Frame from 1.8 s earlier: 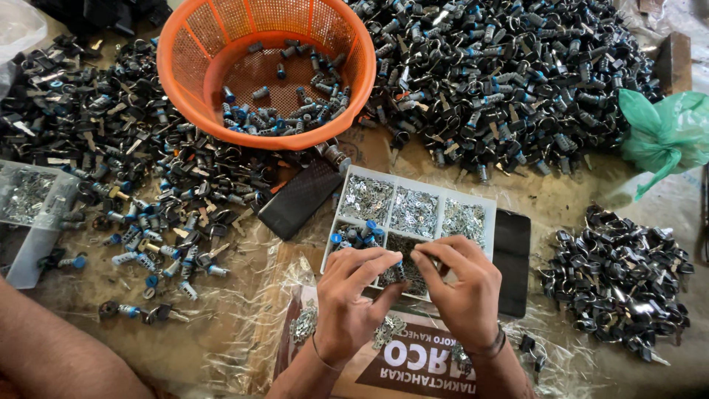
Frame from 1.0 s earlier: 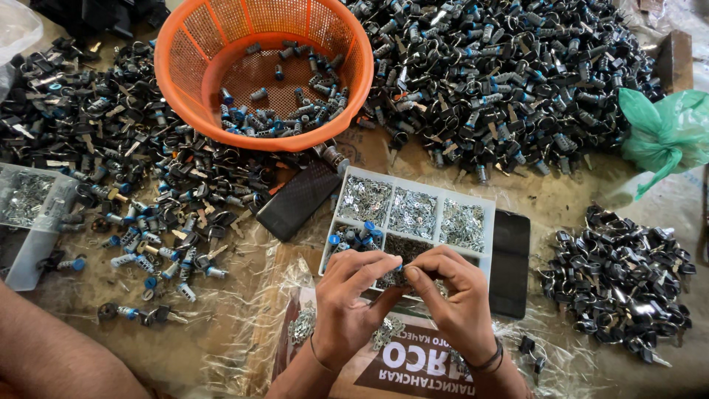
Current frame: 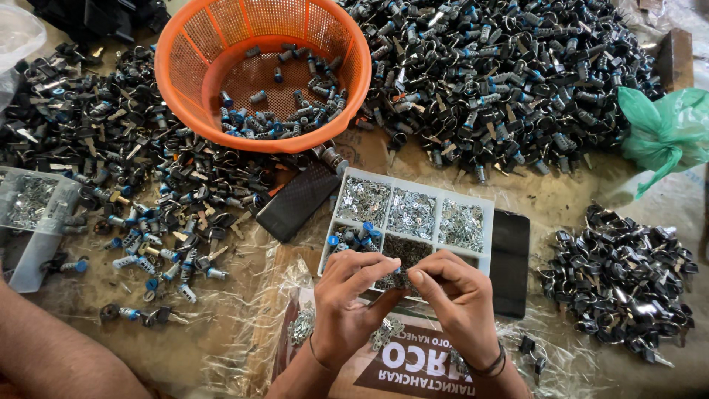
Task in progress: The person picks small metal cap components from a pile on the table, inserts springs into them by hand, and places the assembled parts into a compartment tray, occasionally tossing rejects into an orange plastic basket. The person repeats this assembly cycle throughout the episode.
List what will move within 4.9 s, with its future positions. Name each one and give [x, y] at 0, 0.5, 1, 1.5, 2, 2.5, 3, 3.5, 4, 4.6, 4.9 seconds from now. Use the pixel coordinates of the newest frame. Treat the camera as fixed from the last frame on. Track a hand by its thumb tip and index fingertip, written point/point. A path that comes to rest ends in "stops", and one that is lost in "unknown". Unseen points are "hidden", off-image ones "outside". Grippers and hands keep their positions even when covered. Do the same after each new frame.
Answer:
right hand: [415, 276]/[413, 276] [417, 277]/[412, 274] [412, 280]/[409, 275] [412, 281]/[412, 274] [417, 283]/[422, 272] [413, 259]/[416, 249] [410, 289]/[408, 271] [411, 282]/[414, 271] [411, 257]/[414, 249] [412, 283]/[413, 274] [410, 288]/[411, 278]

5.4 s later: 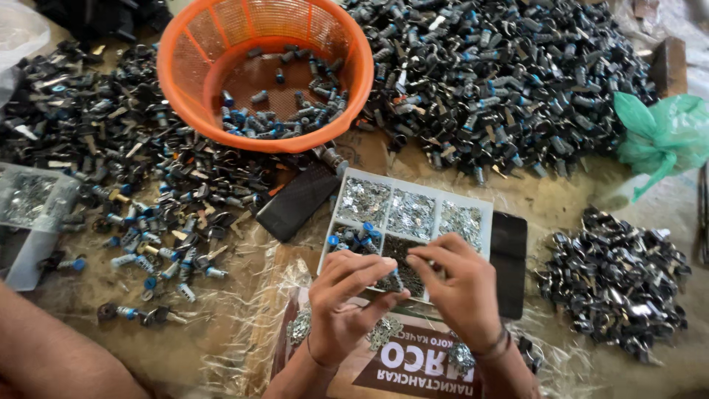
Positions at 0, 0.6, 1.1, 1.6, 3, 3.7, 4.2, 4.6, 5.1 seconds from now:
blue-capped metal lock cylinder: [397, 280] [410, 358] [367, 393] [253, 376] outside outside outside outside outside
left hand: [405, 296]/[392, 264] [415, 373]/[417, 336] outside/[365, 370] [272, 387]/[245, 355] outside outside outside outside outside
right hand: [410, 264]/[411, 254] [410, 361]/[415, 334] outside [322, 395]/[327, 353] outside outside outside/[457, 385] outside outside

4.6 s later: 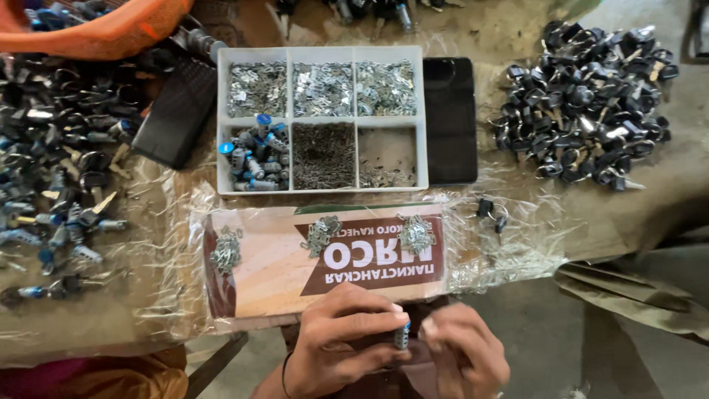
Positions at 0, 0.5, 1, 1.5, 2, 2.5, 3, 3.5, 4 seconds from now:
blue-capped metal lock cylinder: [402, 334] [400, 332] [391, 336] [216, 330] [277, 314] [354, 327] [364, 326] [368, 326] [259, 312]
left hand: [393, 353]/[399, 316] [395, 347]/[399, 315] [388, 355]/[385, 323] [238, 343]/[198, 319] [292, 330]/[264, 299] [357, 339]/[343, 306] [363, 341]/[355, 309] [370, 342]/[361, 310] [275, 324]/[242, 300]
right hand: [424, 334]/[432, 326] [411, 323]/[419, 313] [416, 315]/[414, 301] [257, 299]/[258, 236] [336, 309]/[322, 301] [393, 318]/[397, 312] [379, 321]/[387, 316] [381, 336]/[391, 317] [302, 285]/[299, 257]

